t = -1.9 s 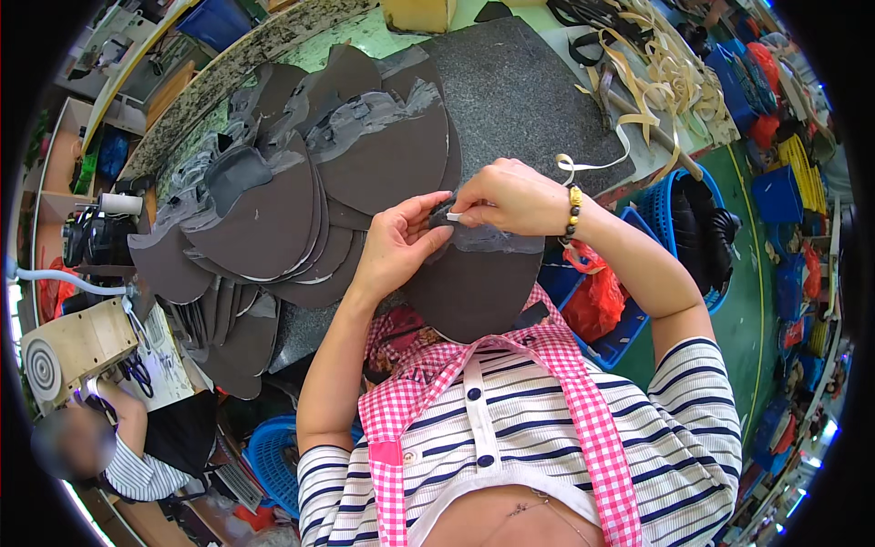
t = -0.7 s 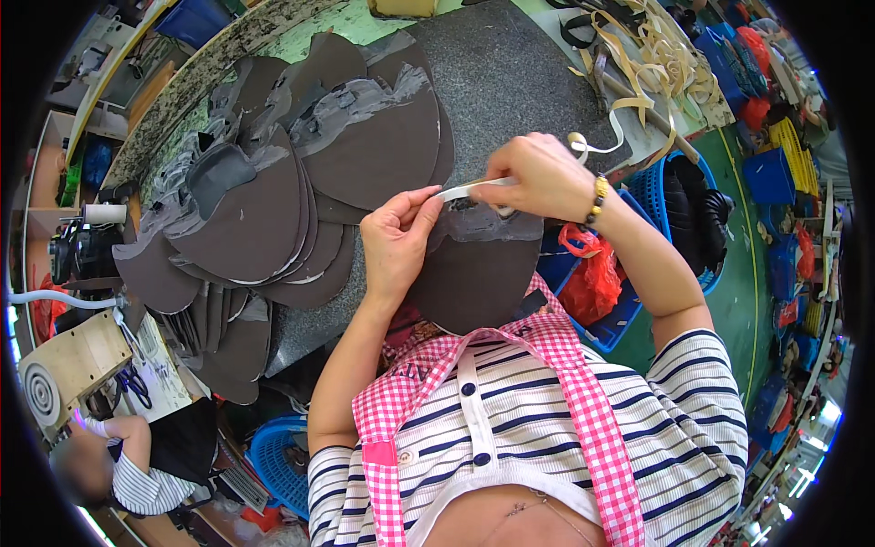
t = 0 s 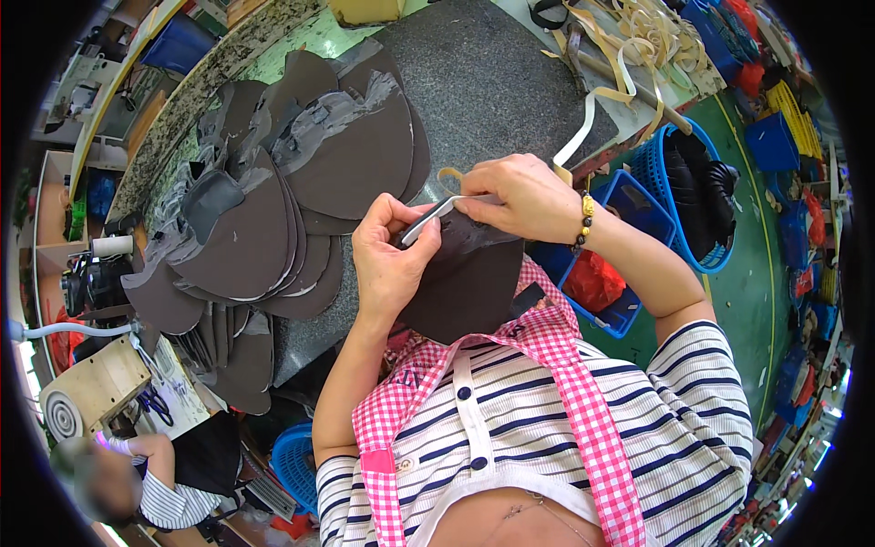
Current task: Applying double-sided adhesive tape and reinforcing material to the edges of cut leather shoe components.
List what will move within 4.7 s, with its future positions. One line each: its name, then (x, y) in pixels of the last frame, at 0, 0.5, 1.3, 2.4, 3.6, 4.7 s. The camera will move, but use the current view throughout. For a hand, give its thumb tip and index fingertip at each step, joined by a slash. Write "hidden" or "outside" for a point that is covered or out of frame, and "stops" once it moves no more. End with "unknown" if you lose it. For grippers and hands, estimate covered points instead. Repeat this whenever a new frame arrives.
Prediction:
double-sided tape strip: (448, 204) (471, 121) (510, 182) (504, 146) (585, 191) (508, 149)
brown leather shoe piece: (462, 280) (480, 259) (478, 258) (480, 256) (250, 233) (250, 233)
brown leather shoe piece: (350, 157) (350, 157) (350, 157) (350, 157) (350, 157) (450, 268)
left hand: (436, 219)/(420, 222) (483, 227)/(472, 189) (444, 217)/(460, 179) (445, 227)/(427, 191) (427, 210)/(393, 167) (423, 226)/(422, 192)
right hand: (454, 212)/(476, 201) (460, 153)/(460, 129) (500, 202)/(487, 136) (492, 188)/(488, 163) (641, 172)/(636, 178) (427, 214)/(427, 203)

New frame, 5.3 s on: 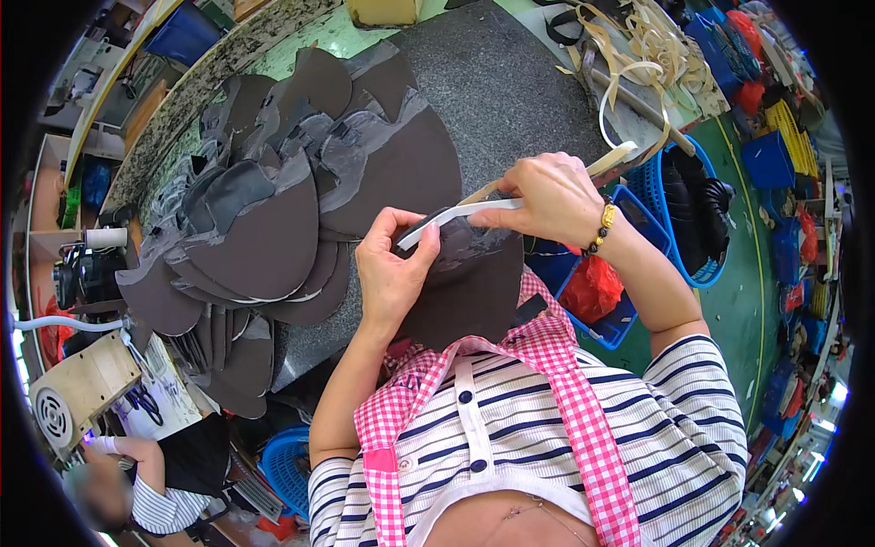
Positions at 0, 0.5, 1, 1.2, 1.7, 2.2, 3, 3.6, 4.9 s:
double-sided tape strip: (479, 206) (486, 156) (474, 151) (477, 222) (519, 226) (544, 235) (467, 207) (650, 161) (483, 211)
brown leather shoe piece: (465, 284) (485, 283) (484, 262) (482, 268) (479, 274) (480, 270) (324, 242) stops
brown leather shoe piece: (396, 171) (396, 171) (396, 171) (396, 171) (396, 171) (396, 171) (396, 171) (401, 175) (486, 278)
left hand: (440, 228)/(427, 220) (473, 249)/(463, 244) (488, 244)/(484, 205) (480, 248)/(476, 213) (441, 233)/(456, 210) (446, 261)/(454, 235) (449, 223)/(431, 195) (387, 159)/(377, 144) (464, 220)/(459, 210)
right hand: (487, 215)/(510, 202) (478, 166)/(495, 162) (470, 174)/(471, 154) (484, 206)/(482, 193) (508, 209)/(488, 172) (529, 226)/(505, 213) (464, 231)/(471, 182) (695, 178)/(684, 178) (500, 213)/(512, 207)

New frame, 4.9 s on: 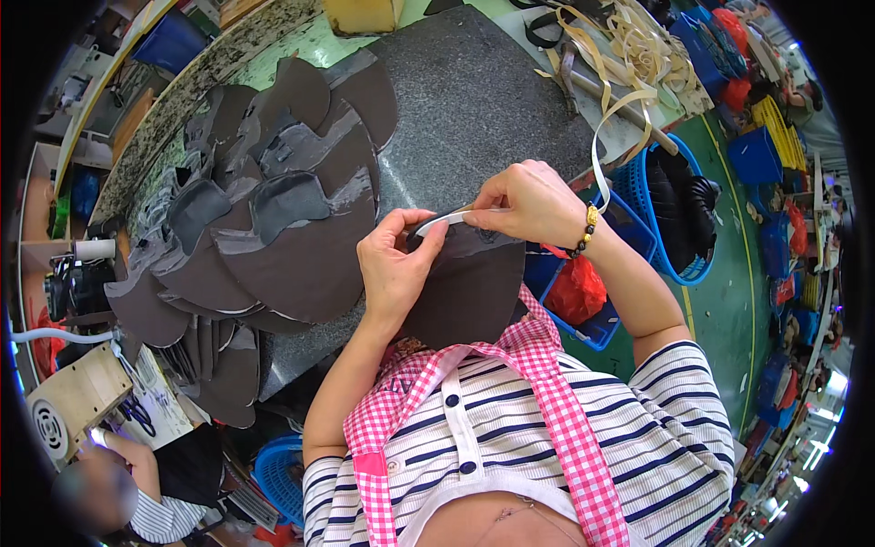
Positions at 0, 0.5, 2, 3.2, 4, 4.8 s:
double-sided tape strip: (458, 217) (485, 172) (517, 233) (399, 51) (482, 133) (478, 238)
brown leather shoe piece: (462, 284) (485, 289) (475, 266) (231, 249) stops
brown leather shoe piece: (331, 157) (331, 157) (331, 157) (331, 157) (409, 195) (434, 255)
brown leather shoe piece: (364, 96) (364, 96) (364, 96) (364, 95) (436, 124) (436, 124)
left hand: (439, 227)/(434, 217) (464, 245)/(451, 240) (444, 244)/(455, 215) (214, 221)/(177, 204) (374, 167)/(355, 127) (426, 229)/(433, 182)
right hand: (474, 219)/(487, 212) (485, 184)/(493, 188) (532, 230)/(497, 219) (355, 101)/(389, 75) (465, 181)/(455, 133) (481, 266)/(494, 248)

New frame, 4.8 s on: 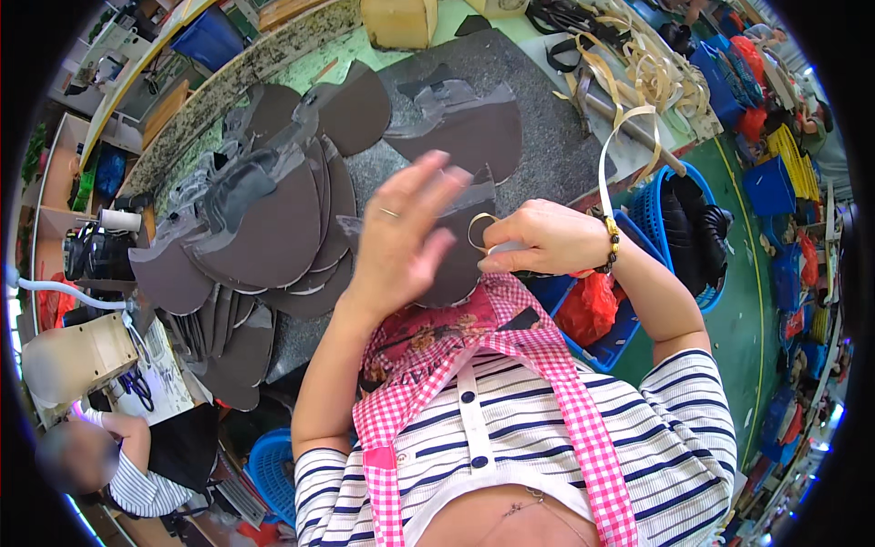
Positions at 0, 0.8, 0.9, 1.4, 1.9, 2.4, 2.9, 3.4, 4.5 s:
double-sided tape strip: (489, 241) (550, 230) (526, 251) (452, 224) (478, 212) (476, 214) (457, 161) (515, 203) (487, 199)
brown leather shoe piece: (448, 253) (453, 262) (459, 279) (462, 281) (459, 281) (462, 284) (470, 277) stops
left hand: (443, 230)/(452, 185) (440, 220)/(428, 190) (452, 222)/(445, 197) (446, 230)/(445, 194) (441, 226)/(448, 206) (449, 230)/(439, 228) (475, 245)/(469, 215) (453, 236)/(456, 208) (452, 231)/(438, 205)
right hand: (491, 265)/(504, 252) (583, 242)/(584, 254) (535, 250)/(549, 252) (463, 226)/(460, 223) (489, 217)/(508, 217) (474, 221)/(484, 214) (461, 190)/(479, 164) (491, 221)/(497, 172) (477, 222)/(487, 201)

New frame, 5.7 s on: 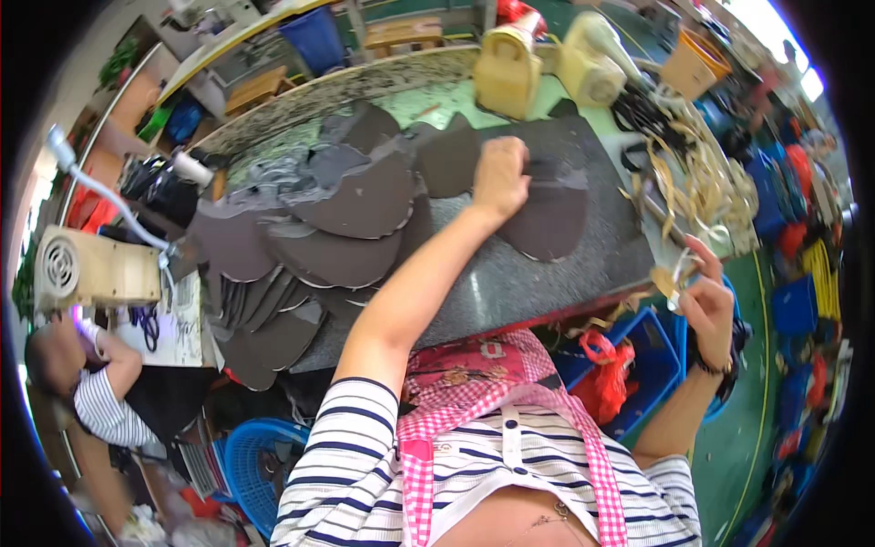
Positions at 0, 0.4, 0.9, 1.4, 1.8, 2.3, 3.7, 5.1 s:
double-sided tape strip: (673, 283) (650, 323) (515, 285) (570, 280) (498, 282) (531, 287) (555, 289) (541, 304)
brown leather shoe piece: (544, 212) (503, 333) (504, 337) (500, 340) (500, 343) (505, 342) (513, 334) (503, 345)
left hand: (530, 181)/(521, 160) (502, 293)/(513, 267) (507, 307)/(517, 275) (500, 300)/(499, 263) (495, 303)/(507, 271) (506, 290)/(501, 279) (500, 308)/(514, 283) (497, 294)/(488, 279)
right hand: (683, 296)/(687, 302) (688, 312)/(673, 316) (529, 289)/(528, 290) (570, 274)/(570, 287) (510, 287)/(510, 282) (538, 291)/(552, 290) (537, 294)/(546, 250) (525, 321)/(531, 306)

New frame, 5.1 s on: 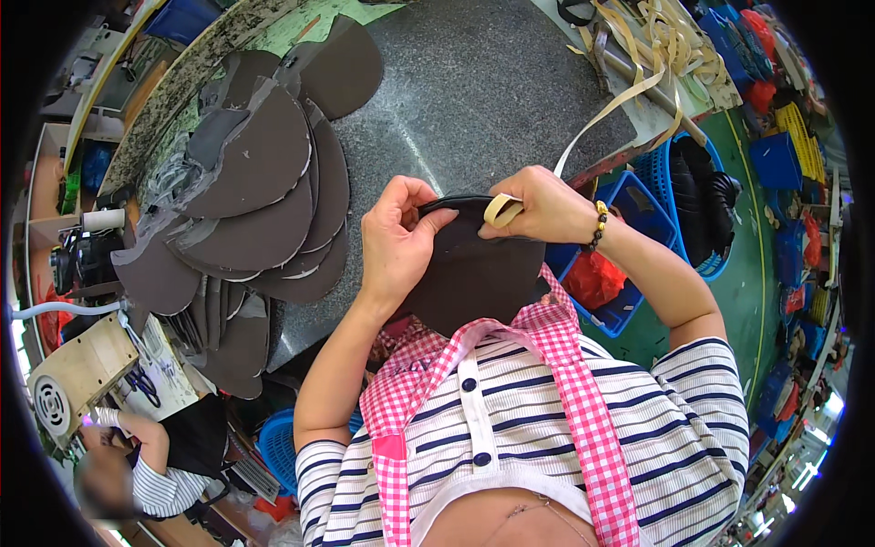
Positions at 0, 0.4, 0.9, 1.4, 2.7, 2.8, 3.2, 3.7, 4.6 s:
double-sided tape strip: (503, 209) (585, 135) (692, 146) (542, 225) (491, 197) (479, 192) (494, 172) (478, 179) (484, 144)
brown leather shoe piece: (472, 271) (261, 173) (230, 206) stops
brown leather shoe piece: (340, 68) (340, 68) (490, 167) (503, 168) (477, 246) (473, 247) (477, 245) (479, 249) (480, 227)
left hand: (446, 214)/(429, 201) (289, 136)/(264, 113) (489, 241)/(494, 212) (519, 232)/(522, 215) (462, 200)/(463, 165) (461, 209)/(464, 167) (450, 192)/(454, 173) (457, 195)/(447, 191) (498, 229)/(489, 183)
right hand: (489, 236)/(492, 214) (569, 151)/(567, 133) (692, 144)/(686, 156) (540, 221)/(552, 214) (472, 199)/(474, 185) (466, 193)/(470, 184) (500, 183)/(517, 176) (490, 189)/(517, 177) (480, 140)/(479, 132)

